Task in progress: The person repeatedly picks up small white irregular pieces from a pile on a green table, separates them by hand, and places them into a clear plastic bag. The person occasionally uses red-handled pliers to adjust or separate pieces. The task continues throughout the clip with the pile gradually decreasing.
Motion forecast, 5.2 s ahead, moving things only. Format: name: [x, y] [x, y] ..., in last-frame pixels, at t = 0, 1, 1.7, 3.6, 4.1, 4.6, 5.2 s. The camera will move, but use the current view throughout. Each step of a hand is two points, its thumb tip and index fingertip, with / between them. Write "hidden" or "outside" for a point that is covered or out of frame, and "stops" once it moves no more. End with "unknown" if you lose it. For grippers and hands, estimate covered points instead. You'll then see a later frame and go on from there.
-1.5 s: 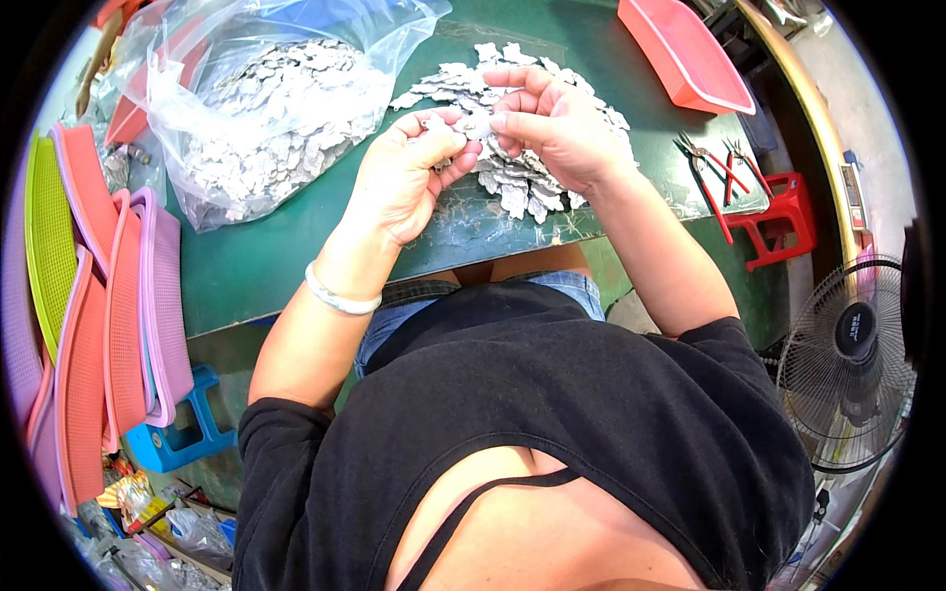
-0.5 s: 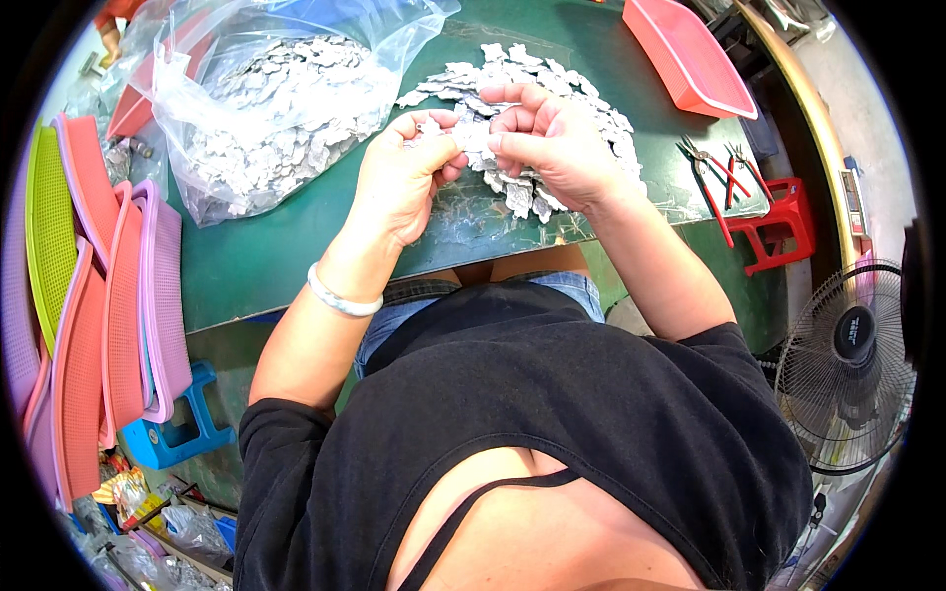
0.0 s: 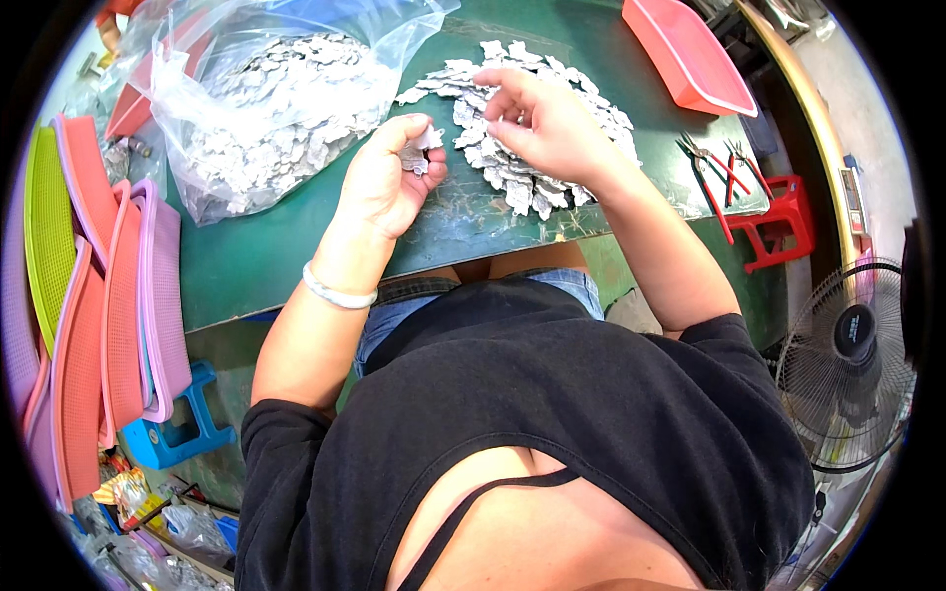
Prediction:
handful of small white pieces: [420, 149] [422, 175] [429, 174] [414, 170] [419, 177] stops
left hand: [422, 122]/[426, 123] [435, 140]/[435, 138] [442, 132]/[442, 135] [417, 132]/[421, 128] [436, 136]/[436, 135] [436, 136]/[433, 139] [435, 141]/[444, 144]
right hand: [492, 131]/[476, 85] [484, 134]/[455, 101] [467, 126]/[446, 85] [489, 135]/[459, 92] [483, 123]/[460, 80] [491, 155]/[456, 111] [485, 138]/[453, 90]

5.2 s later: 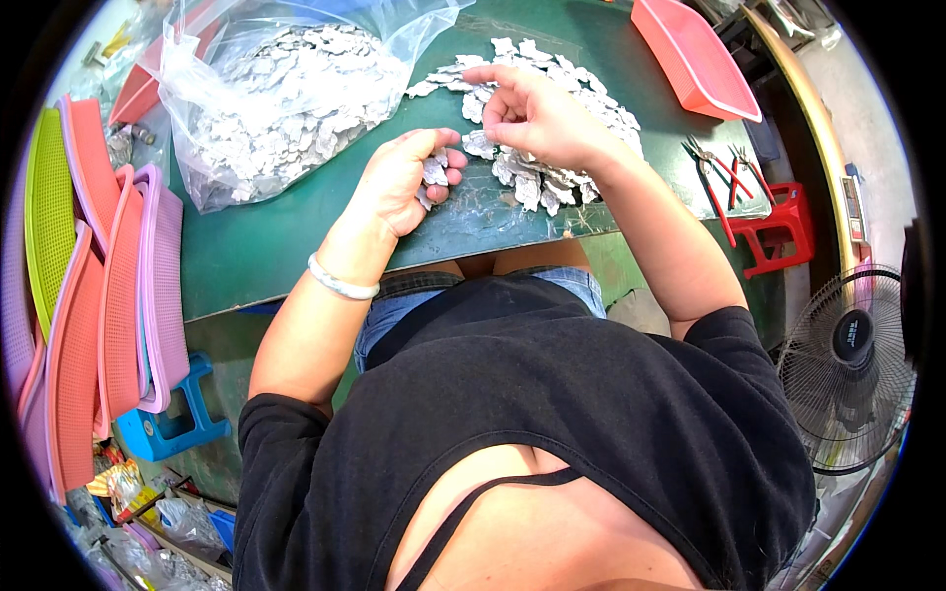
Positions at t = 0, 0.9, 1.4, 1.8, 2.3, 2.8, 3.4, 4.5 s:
handful of small white pieces: [433, 173] [430, 172] [431, 170] [443, 167] [392, 67] [378, 51] hidden hidden
left hand: [445, 135]/[453, 138] [442, 140]/[444, 130] [444, 131]/[441, 130] [467, 139]/[458, 133] [448, 61]/[428, 55] [423, 32]/[416, 13] [505, 153]/[510, 141] [493, 140]/[503, 135]
right hand: [496, 133]/[465, 85] [488, 147]/[455, 103] [485, 122]/[472, 83] [488, 117]/[478, 77] [534, 107]/[526, 71] [574, 145]/[562, 105] [557, 164]/[547, 122] [543, 142]/[535, 86]

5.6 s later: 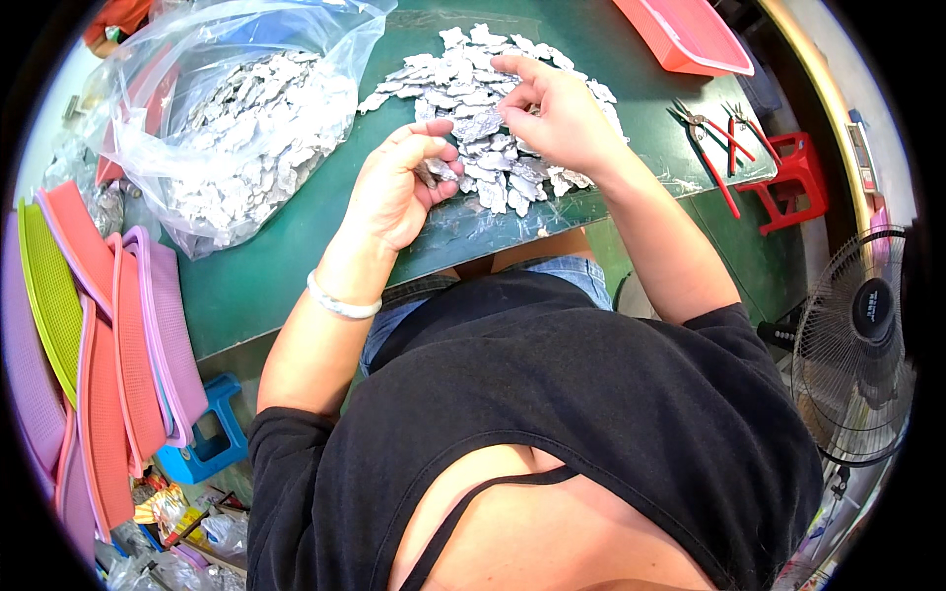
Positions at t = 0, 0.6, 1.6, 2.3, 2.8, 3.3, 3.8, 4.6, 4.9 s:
red-handled long-nose pliers: [704, 140] [704, 140] [704, 140] [704, 138] [553, 190] [539, 185] [536, 187] [574, 166] [673, 130]
handful of small white pieces: [436, 170] [433, 179] [406, 164] [460, 164] [466, 155] [467, 160] [473, 160] [467, 177] [458, 176]
left hand: [441, 138]/[445, 130] [451, 145]/[447, 141] [400, 127]/[418, 122] [476, 147]/[466, 144] [492, 143]/[482, 148] [492, 149]/[480, 154] [487, 151]/[501, 167] [481, 155]/[497, 158] [467, 150]/[483, 146]
right hand: [507, 114]/[493, 67] [492, 136]/[458, 92] [681, 129]/[695, 82] [700, 154]/[711, 111] [560, 237]/[552, 167] [546, 227]/[541, 168] [546, 226]/[535, 184] [575, 208]/[566, 149] [668, 157]/[693, 111]

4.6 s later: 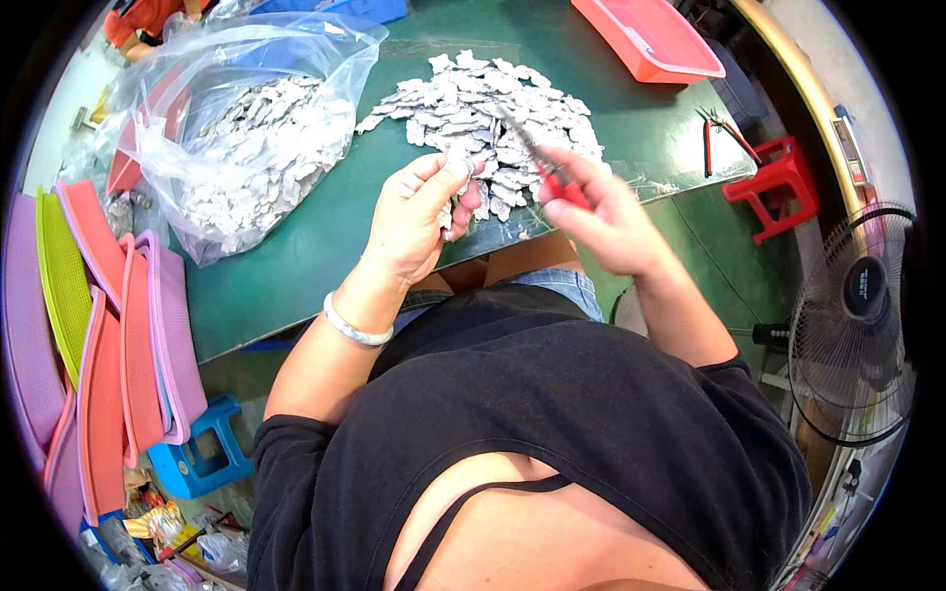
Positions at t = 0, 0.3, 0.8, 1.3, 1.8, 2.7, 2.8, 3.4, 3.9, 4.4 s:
red-handled long-nose pliers: [545, 168] [645, 136] [661, 140] stops
handful of small white pieces: [451, 185] [444, 185] [431, 189] [458, 187] [456, 172] [456, 176] [456, 169] [461, 181] [456, 177] [472, 189]
left hand: [462, 164]/[478, 167] [450, 161]/[466, 159] [417, 145]/[438, 162] [475, 154]/[483, 146] [465, 150]/[471, 142] [469, 142]/[464, 146] [461, 145]/[456, 143] [479, 148]/[476, 150] [457, 146]/[468, 139] [482, 145]/[484, 143]
right hand: [551, 209]/[542, 158] [644, 162]/[666, 117] [578, 162]/[571, 113] [540, 130]/[525, 93] [533, 153]/[505, 116] [530, 165]/[496, 119] [529, 158]/[499, 115] [540, 134]/[526, 90] [560, 136]/[540, 91] [529, 122]/[510, 74]

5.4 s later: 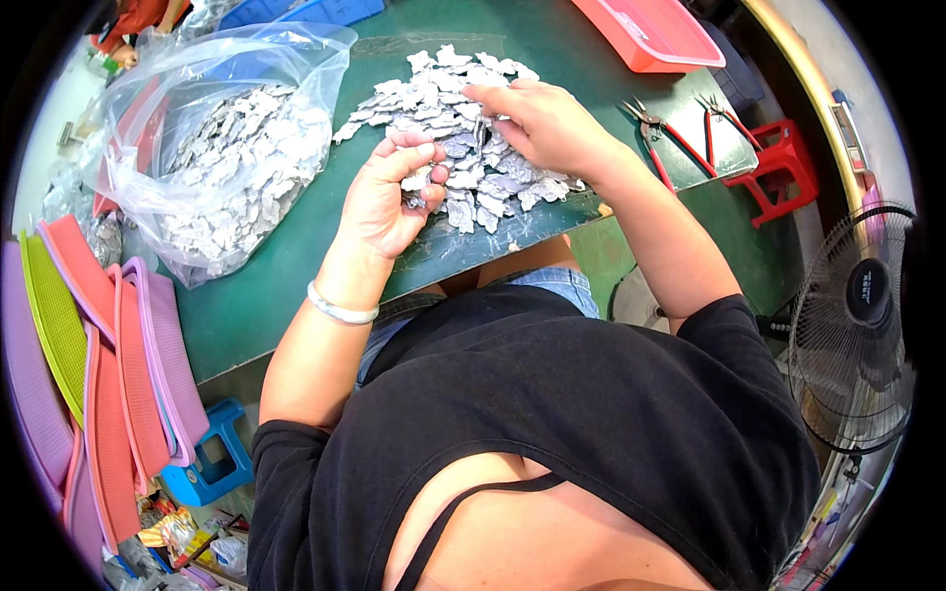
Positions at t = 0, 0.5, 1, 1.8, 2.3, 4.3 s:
handful of small white pieces: [417, 182] [432, 174] [419, 171] [270, 130] hidden hidden
left hand: [426, 149]/[423, 137] [448, 132]/[444, 135] [420, 142]/[420, 135] [268, 87]/[270, 55] [244, 82]/[233, 61] [359, 140]/[412, 142]
right hand: [502, 124]/[470, 86] [479, 127]/[458, 83] [480, 132]/[459, 77] [518, 115]/[488, 75] [497, 126]/[451, 103] [438, 142]/[419, 91]

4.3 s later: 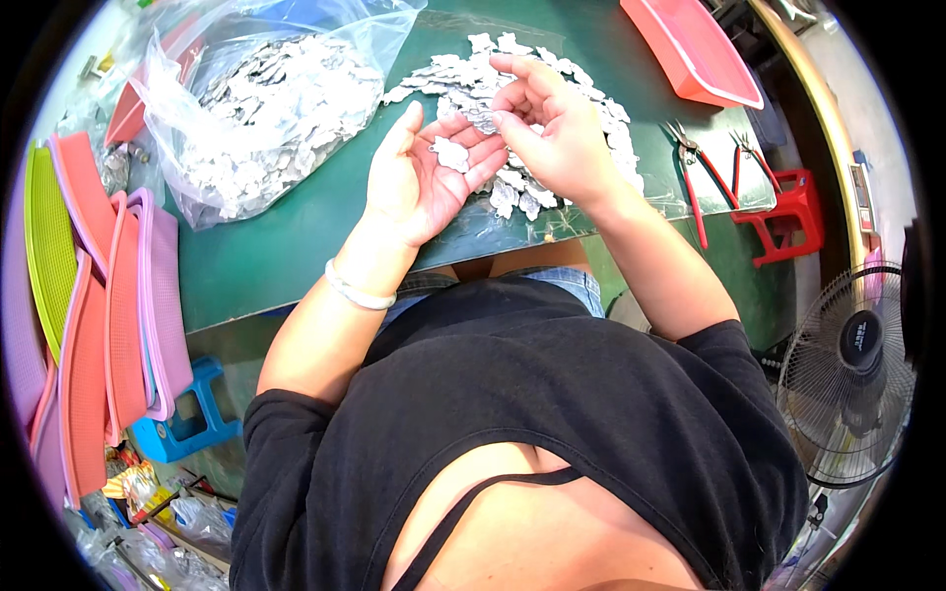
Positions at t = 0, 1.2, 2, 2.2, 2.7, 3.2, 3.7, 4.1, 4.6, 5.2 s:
handful of small white pieces: [451, 154] [444, 191] [431, 188] [432, 186] [446, 189] [436, 189] [443, 186] [420, 172] [432, 178] [421, 185]
left hand: [416, 102]/[468, 116] [462, 157]/[469, 154] [436, 154]/[443, 154] [440, 157]/[450, 148] [457, 154]/[462, 157] [454, 158]/[457, 148] [452, 147]/[461, 143] [420, 147]/[432, 135] [435, 141]/[442, 138] [420, 152]/[431, 142]
right hand: [499, 120]/[490, 67] [529, 137]/[512, 96] [502, 154]/[468, 109] [497, 154]/[467, 107] [498, 127]/[485, 81] [503, 127]/[482, 86] [481, 136]/[466, 99] [485, 126]/[475, 85] [477, 131]/[459, 95] [483, 151]/[451, 110]

